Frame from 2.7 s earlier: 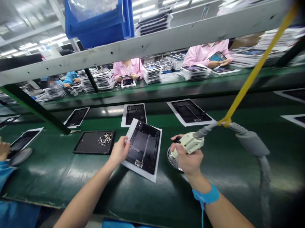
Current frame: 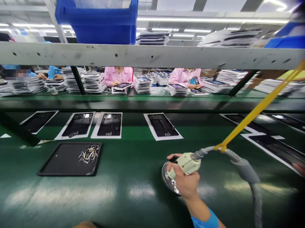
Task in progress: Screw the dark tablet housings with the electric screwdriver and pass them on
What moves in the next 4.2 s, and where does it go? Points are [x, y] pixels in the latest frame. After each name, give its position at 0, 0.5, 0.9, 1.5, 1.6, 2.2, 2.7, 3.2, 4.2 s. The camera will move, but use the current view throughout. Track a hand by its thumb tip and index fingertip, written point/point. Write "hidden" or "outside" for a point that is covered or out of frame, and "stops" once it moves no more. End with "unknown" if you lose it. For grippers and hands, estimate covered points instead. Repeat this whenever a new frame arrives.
pale green electric screwdriver: [186, 165] [183, 161] [180, 154] [183, 157] [183, 156] [186, 159] stops
dark tablet housing on white sheet: [110, 125] [110, 125] [107, 122] [145, 205] [144, 206] [148, 219] stops
right hand: [171, 160]/[174, 157] [170, 160]/[171, 157] [171, 158]/[171, 155] [170, 156]/[169, 152] [171, 157]/[171, 153] [171, 159]/[171, 156] stops

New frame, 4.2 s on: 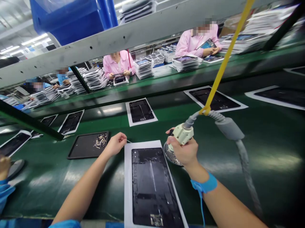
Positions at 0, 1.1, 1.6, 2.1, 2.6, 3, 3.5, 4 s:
pale green electric screwdriver: [182, 134] [182, 134] [182, 135] [184, 135] [184, 135] [184, 135] [186, 136] [136, 138]
small metal bracket: [129, 141] [134, 150] hidden hidden hidden hidden hidden hidden
left hand: [126, 140]/[126, 141] [133, 152]/[137, 152] [135, 159]/[137, 154] [133, 150]/[135, 148] [132, 149]/[134, 150] [133, 149]/[134, 151] [130, 147]/[134, 147] [129, 147]/[134, 147]
right hand: [167, 136]/[169, 136] [167, 137]/[169, 133] [167, 137]/[169, 134] [168, 137]/[171, 134] [169, 136]/[172, 132] [169, 136]/[172, 132] [170, 135]/[173, 132] [125, 142]/[128, 139]

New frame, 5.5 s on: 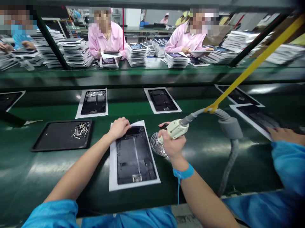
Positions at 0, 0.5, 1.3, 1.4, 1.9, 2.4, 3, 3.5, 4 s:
pale green electric screwdriver: [175, 129] [176, 129] [172, 141] [159, 148] [150, 154] [168, 145] [179, 135] [177, 133] [174, 132]
dark tablet housing on white sheet: [134, 155] [134, 144] [129, 145] [129, 145] [129, 145] [129, 145] [126, 133] [106, 97] [106, 97]
dark tablet housing on white sheet: [94, 103] [94, 103] [94, 103] [94, 103] [94, 103] [94, 103] [94, 103] [94, 103] [66, 103]
left hand: [130, 126]/[128, 129] [129, 119]/[128, 122] [130, 120]/[130, 121] [130, 120]/[130, 121] [130, 120]/[130, 121] [123, 137]/[113, 140] [105, 127]/[106, 130] [88, 105]/[88, 107] [72, 118]/[74, 118]
right hand: [161, 130]/[163, 127] [161, 129]/[164, 126] [157, 140]/[160, 134] [147, 151]/[149, 142] [137, 158]/[140, 147] [153, 146]/[156, 139] [162, 134]/[166, 130] [161, 132]/[164, 129] [160, 131]/[162, 128]

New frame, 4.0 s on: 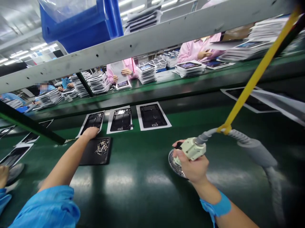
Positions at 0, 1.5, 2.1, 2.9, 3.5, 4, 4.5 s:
dark tablet housing on white sheet: [92, 124] [153, 197] stops
small metal bracket: hidden hidden [98, 149] [134, 155] hidden hidden hidden
left hand: [96, 135]/[98, 135] [101, 154]/[103, 155] [99, 150]/[98, 152] [131, 155]/[135, 156] [137, 163]/[137, 161] [133, 158]/[137, 155] [130, 156]/[136, 156]

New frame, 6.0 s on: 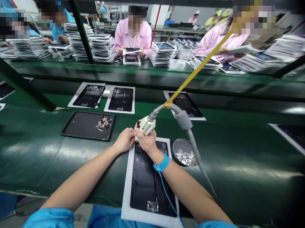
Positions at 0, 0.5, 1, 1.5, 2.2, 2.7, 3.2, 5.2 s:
pale green electric screwdriver: [146, 126] [207, 135] [205, 140] [202, 142] [212, 150] [180, 155] [183, 151] [203, 142]
dark tablet housing on white sheet: [151, 177] [151, 174] [151, 148] [152, 144] [152, 144] [152, 144] [153, 144] [152, 96]
dark tablet housing on white sheet: [121, 99] [121, 99] [121, 99] [121, 99] [121, 99] [121, 99] [121, 99] [106, 92]
left hand: [135, 136]/[136, 139] [142, 137]/[143, 133] [148, 120]/[146, 123] [149, 118]/[147, 120] [150, 119]/[149, 121] [151, 119]/[149, 120] [138, 128]/[130, 128] [102, 100]/[102, 103]
right hand: [134, 129]/[136, 125] [188, 133]/[191, 129] [187, 138]/[187, 135] [184, 140]/[187, 136] [191, 148]/[195, 141] [164, 157]/[168, 147] [167, 153]/[169, 144] [187, 140]/[185, 136]

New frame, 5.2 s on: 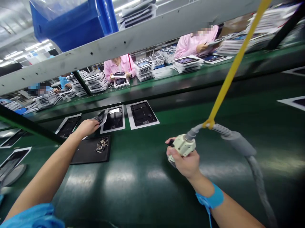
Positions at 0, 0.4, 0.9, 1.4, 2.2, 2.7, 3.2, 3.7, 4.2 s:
dark tablet housing on white sheet: [97, 120] [141, 161] [154, 192] stops
small metal bracket: hidden hidden hidden hidden hidden [96, 148] [130, 155] hidden hidden
left hand: [98, 126]/[99, 128] [151, 196]/[152, 198] outside [95, 150]/[96, 151] [95, 150]/[97, 150] [95, 148]/[93, 150] [129, 157]/[131, 157] [132, 156]/[132, 161] [134, 157]/[135, 159]
right hand: [168, 147]/[168, 143] [169, 146]/[169, 143] [168, 147]/[169, 147] [168, 147]/[169, 148] [169, 147]/[170, 149] [168, 147]/[169, 148] [168, 147]/[169, 146] [168, 147]/[169, 147] [170, 146]/[171, 142]

